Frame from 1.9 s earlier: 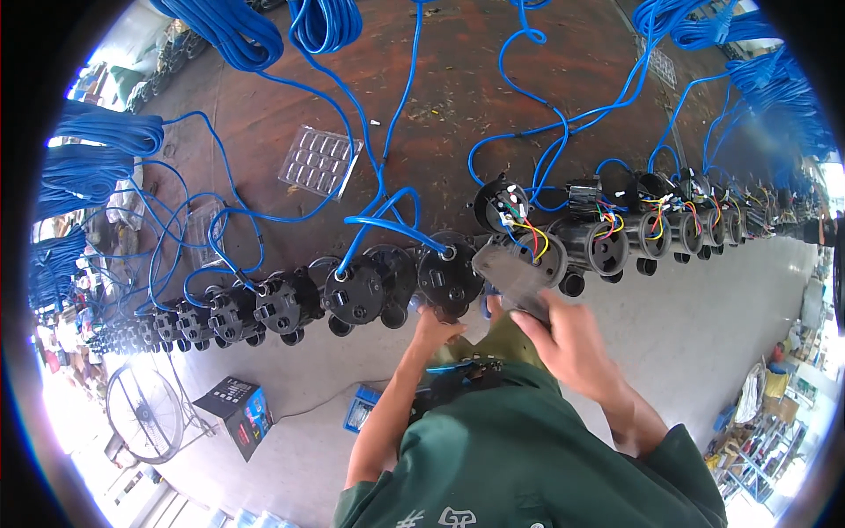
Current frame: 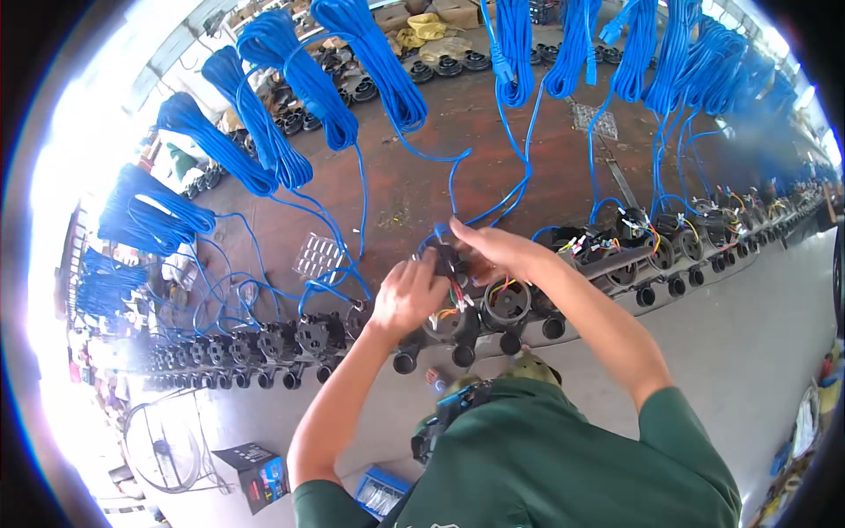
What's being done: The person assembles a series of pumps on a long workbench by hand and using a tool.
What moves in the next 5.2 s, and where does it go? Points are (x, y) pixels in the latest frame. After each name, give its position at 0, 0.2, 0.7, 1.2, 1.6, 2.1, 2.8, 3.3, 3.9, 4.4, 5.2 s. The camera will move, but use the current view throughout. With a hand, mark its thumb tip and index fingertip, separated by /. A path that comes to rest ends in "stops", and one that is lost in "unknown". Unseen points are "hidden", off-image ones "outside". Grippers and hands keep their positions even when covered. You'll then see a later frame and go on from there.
steel hammer: hidden hidden (623, 261) (623, 261) (623, 261) (623, 261) (623, 261) (588, 290) (499, 312) (501, 302) (454, 307)
black pump cap with blue cable: (446, 260) (455, 267) (485, 252) (479, 273) (484, 278) (478, 290) (450, 309) (452, 331) (450, 336) (447, 337) (472, 309)
left hand: (435, 284)/(430, 283) (454, 314)/(456, 307) (488, 301)/(470, 291) (469, 313)/(450, 299) (458, 318)/(453, 306) (461, 324)/(432, 301) (448, 312)/(430, 282) (445, 316)/(433, 298) (446, 319)/(436, 300) (446, 321)/(434, 300) (474, 334)/(434, 292)
right hand: (452, 223)/(451, 264) (432, 254)/(450, 276) (466, 236)/(456, 242) (461, 253)/(456, 257) (467, 253)/(461, 259) (454, 269)/(449, 269) (429, 303)/(424, 293) (614, 288)/(596, 262) (500, 331)/(507, 324) (498, 329)/(496, 309) (458, 338)/(463, 327)

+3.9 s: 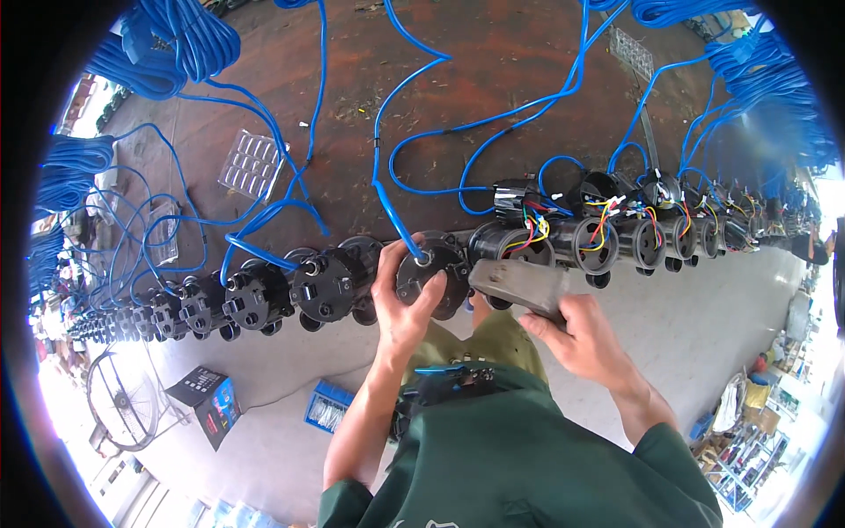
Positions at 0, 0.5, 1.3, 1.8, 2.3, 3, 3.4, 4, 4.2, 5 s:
steel hammer: (522, 288) (543, 293) (464, 289) (501, 325) (530, 265) (564, 303) (538, 309) (583, 299) (571, 304) (544, 304)
black pump cap with blue cable: (429, 280) (444, 276) (366, 330) (379, 338) (410, 335) (435, 281) (426, 281) (434, 273) stops
left hand: (440, 280)/(422, 244) (439, 283)/(419, 243) (469, 294)/(421, 234) (468, 294)/(427, 233) (473, 295)/(425, 234) (458, 300)/(447, 283) (456, 300)/(445, 280) (450, 301)/(444, 290) (442, 323)/(431, 313) (461, 311)/(452, 277)
right hand: (525, 321)/(531, 307) (536, 336)/(537, 306) (478, 344)/(481, 320) (480, 375)/(472, 339) (506, 312)/(525, 306) (560, 324)/(556, 348) (536, 331)/(538, 352) (563, 323)/(567, 345) (553, 334)/(560, 348) (524, 336)/(536, 345)

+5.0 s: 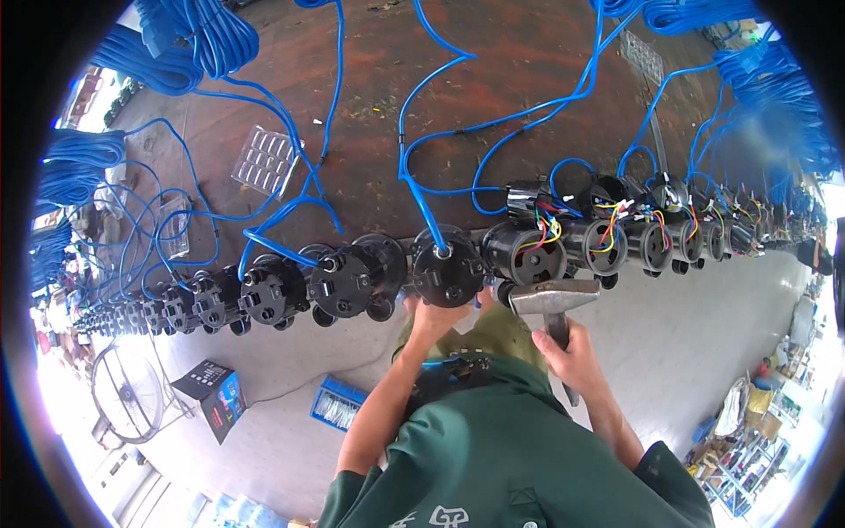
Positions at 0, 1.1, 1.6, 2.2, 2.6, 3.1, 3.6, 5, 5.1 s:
steel hammer: (553, 304) (579, 289) (651, 310) (666, 247) (702, 270) stops
black pump cap with blue cable: (527, 199) (527, 199) (527, 199) (501, 187) (580, 207) (578, 195) (570, 214) (544, 249) (543, 255)
left hand: (471, 309)/(463, 276) (455, 320)/(439, 306) (460, 322)/(435, 319) (504, 185)/(486, 175) (553, 223)/(588, 173) (571, 239)/(535, 208) (543, 254)/(529, 236) (530, 291)/(488, 243) (520, 293)/(492, 249)
right hand: (534, 335)/(545, 344) (561, 313)/(565, 335) (632, 330)/(634, 338) (674, 258)/(684, 239) (618, 166)/(581, 181) (584, 168)/(560, 174) (572, 157)/(552, 176) (546, 191)/(538, 202) (528, 210)/(527, 215)

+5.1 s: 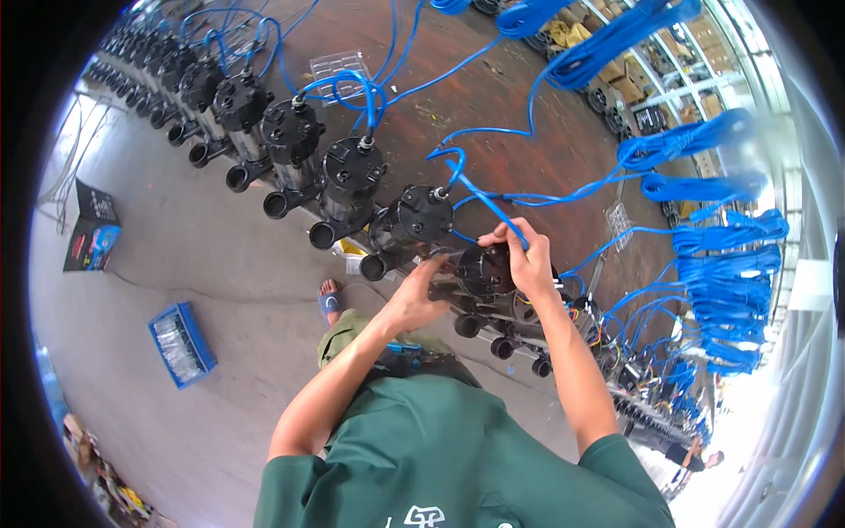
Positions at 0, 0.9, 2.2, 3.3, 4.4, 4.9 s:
steel hammer: (597, 362) (597, 362) (510, 308) (602, 317) (534, 295) (536, 334)
black pump cap with blue cable: (488, 269) (484, 258) (487, 269) (492, 274) (493, 272) (448, 270)
left hand: (442, 301)/(444, 254) (482, 284)/(469, 245) (483, 280)/(483, 248) (485, 310)/(489, 249) (486, 308)/(489, 246) (432, 318)/(420, 268)
right hand: (504, 227)/(497, 233) (477, 238)/(478, 231) (516, 336)/(520, 334) (558, 332)/(548, 342) (524, 332)/(519, 351) (534, 343)/(539, 331)

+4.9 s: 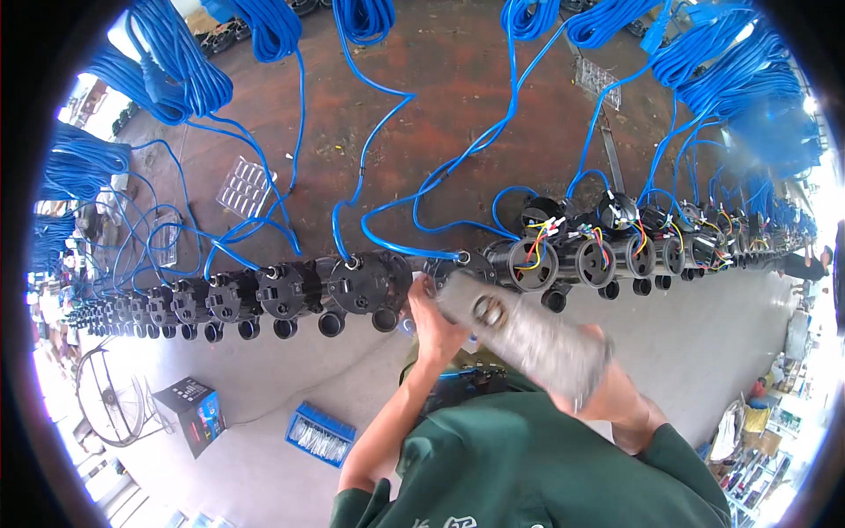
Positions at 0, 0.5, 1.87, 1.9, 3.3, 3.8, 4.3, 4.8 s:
steel hammer: (526, 338) (554, 290) (556, 298) (555, 299) (542, 318) (628, 323) (635, 248) (657, 251)
black pump cap with blue cable: (541, 215) (541, 215) (541, 215) (541, 215) (541, 215) (541, 215) (507, 211) (568, 221)
left hand: (468, 317)/(427, 283) (472, 314)/(460, 300) (468, 321)/(458, 306) (467, 325)/(457, 310) (464, 323)/(450, 301) (489, 348)/(471, 341) (500, 201)/(494, 207) (543, 227)/(578, 191)
right hand: (518, 362)/(521, 341) (546, 329)/(551, 337) (546, 339)/(560, 353) (546, 340)/(560, 353) (534, 354)/(545, 364) (627, 345)/(640, 348) (651, 265)/(661, 247) (603, 182)/(575, 200)

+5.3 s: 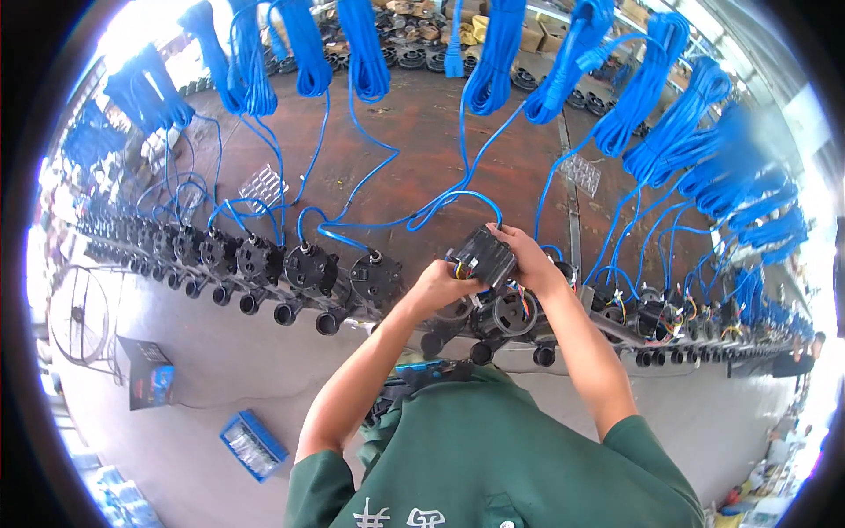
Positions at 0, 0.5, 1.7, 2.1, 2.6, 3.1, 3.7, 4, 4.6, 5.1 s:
steel hammer: (590, 309) (590, 309) (590, 309) (590, 309) (590, 309) (590, 309) (590, 309) (580, 311) (521, 270) (538, 286)
black pump cap with blue cable: (485, 256) (492, 267) (469, 291) (460, 290) (452, 297) (445, 292) (450, 302) stops
left hand: (481, 287)/(470, 288) (482, 297)/(466, 284) (459, 327)/(438, 282) (445, 329)/(430, 294) (453, 366)/(436, 351) (462, 294)/(444, 265) (456, 301)/(450, 275) stops
right hand: (489, 225)/(478, 232) (499, 237)/(492, 245) (473, 260)/(472, 257) (456, 271)/(462, 268) (448, 279)/(455, 268) (443, 280)/(446, 271) (604, 335)/(602, 302) (606, 336)/(608, 319) (521, 317)/(526, 317) (517, 318)/(525, 313)

